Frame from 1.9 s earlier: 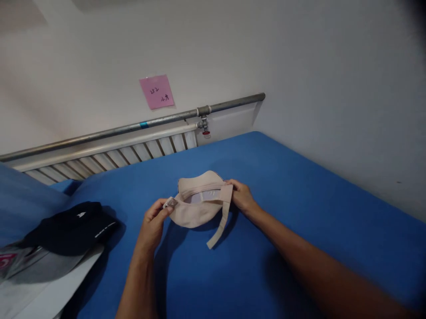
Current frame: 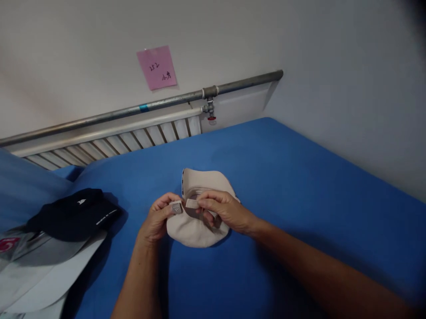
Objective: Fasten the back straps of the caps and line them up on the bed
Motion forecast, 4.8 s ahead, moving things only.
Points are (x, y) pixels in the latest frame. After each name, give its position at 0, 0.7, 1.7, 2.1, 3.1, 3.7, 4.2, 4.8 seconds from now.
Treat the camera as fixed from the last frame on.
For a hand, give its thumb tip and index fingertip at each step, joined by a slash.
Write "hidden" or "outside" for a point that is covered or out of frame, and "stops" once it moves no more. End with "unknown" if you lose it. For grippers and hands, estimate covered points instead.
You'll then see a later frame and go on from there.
left hand: (180, 206)/(179, 203) (184, 205)/(181, 203) (188, 203)/(189, 198) (186, 206)/(187, 199) (191, 213)/(189, 201) (196, 216)/(191, 205) (183, 216)/(186, 222) (185, 215)/(178, 229)
right hand: (198, 200)/(199, 209) (197, 203)/(198, 209) (197, 201)/(198, 206) (202, 204)/(200, 199) (203, 213)/(202, 204) (202, 215)/(203, 208) (200, 220)/(189, 212) (207, 217)/(198, 213)

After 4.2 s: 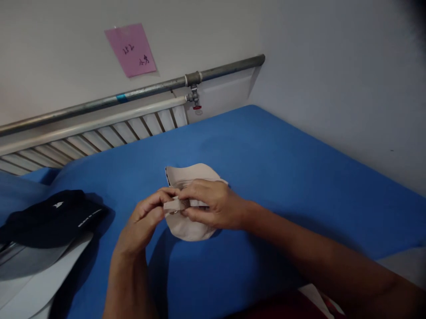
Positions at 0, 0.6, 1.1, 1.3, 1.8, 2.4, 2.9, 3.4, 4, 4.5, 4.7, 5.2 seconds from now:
left hand: (167, 206)/(172, 212) (171, 205)/(165, 220) (174, 209)/(164, 222) (177, 212)/(164, 224) (177, 212)/(163, 224) (183, 217)/(180, 208) (186, 214)/(189, 211) (187, 209)/(185, 204) (182, 201)/(183, 197) (180, 199)/(175, 198) (180, 195)/(174, 195) (182, 199)/(177, 196)
right hand: (186, 209)/(174, 202) (194, 204)/(184, 201) (185, 214)/(186, 202) (186, 215)/(192, 206) (185, 212)/(196, 207) (185, 213)/(182, 208) (190, 211)/(189, 210) (192, 204)/(191, 205) (192, 205)/(193, 207) (194, 208)/(195, 206) (192, 208)/(197, 210) (196, 204)/(203, 206)

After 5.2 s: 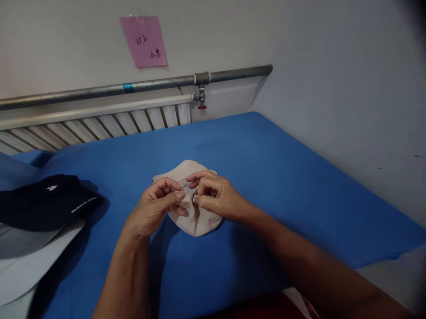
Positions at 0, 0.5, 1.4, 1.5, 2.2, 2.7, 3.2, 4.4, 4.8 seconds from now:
left hand: (185, 193)/(179, 190) (187, 195)/(181, 192) (191, 194)/(184, 193) (192, 195)/(184, 194) (190, 202)/(182, 200) (191, 202)/(183, 200) (188, 200)/(183, 199) (179, 195)/(181, 191) (174, 206)/(184, 205)
right hand: (197, 199)/(205, 201) (198, 201)/(204, 203) (201, 195)/(202, 200) (202, 194)/(202, 199) (201, 204)/(201, 205) (198, 204)/(200, 206) (195, 201)/(197, 203) (199, 200)/(200, 199) (197, 207)/(198, 211)

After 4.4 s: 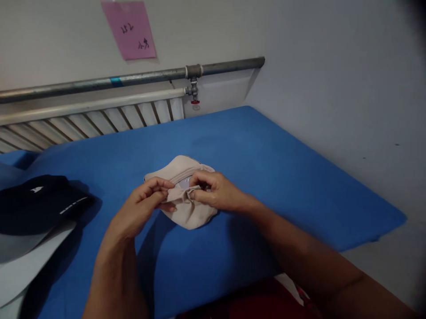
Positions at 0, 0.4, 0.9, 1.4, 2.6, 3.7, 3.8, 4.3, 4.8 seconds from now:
beige baseball cap: (185, 192) (183, 192) (183, 193) (183, 194) (184, 194) (181, 198) stops
left hand: (172, 190)/(174, 186) (167, 201)/(177, 199) (182, 198)/(182, 195) (181, 198)/(176, 206) (175, 191)/(169, 195) (174, 196)/(180, 192) (181, 200)/(182, 187) (187, 209)/(178, 213) (181, 202)/(182, 209)
right hand: (193, 194)/(193, 193) (191, 202)/(192, 205) (187, 200)/(189, 198) (186, 197)/(187, 195) (189, 200)/(187, 198) (194, 192)/(192, 188) (191, 192)/(190, 188) (193, 197)/(189, 193) (193, 193)/(191, 188)

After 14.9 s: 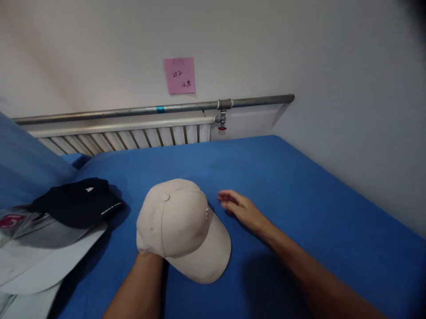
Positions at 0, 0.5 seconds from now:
right hand: (222, 203)/(215, 194) (219, 228)/(212, 221)

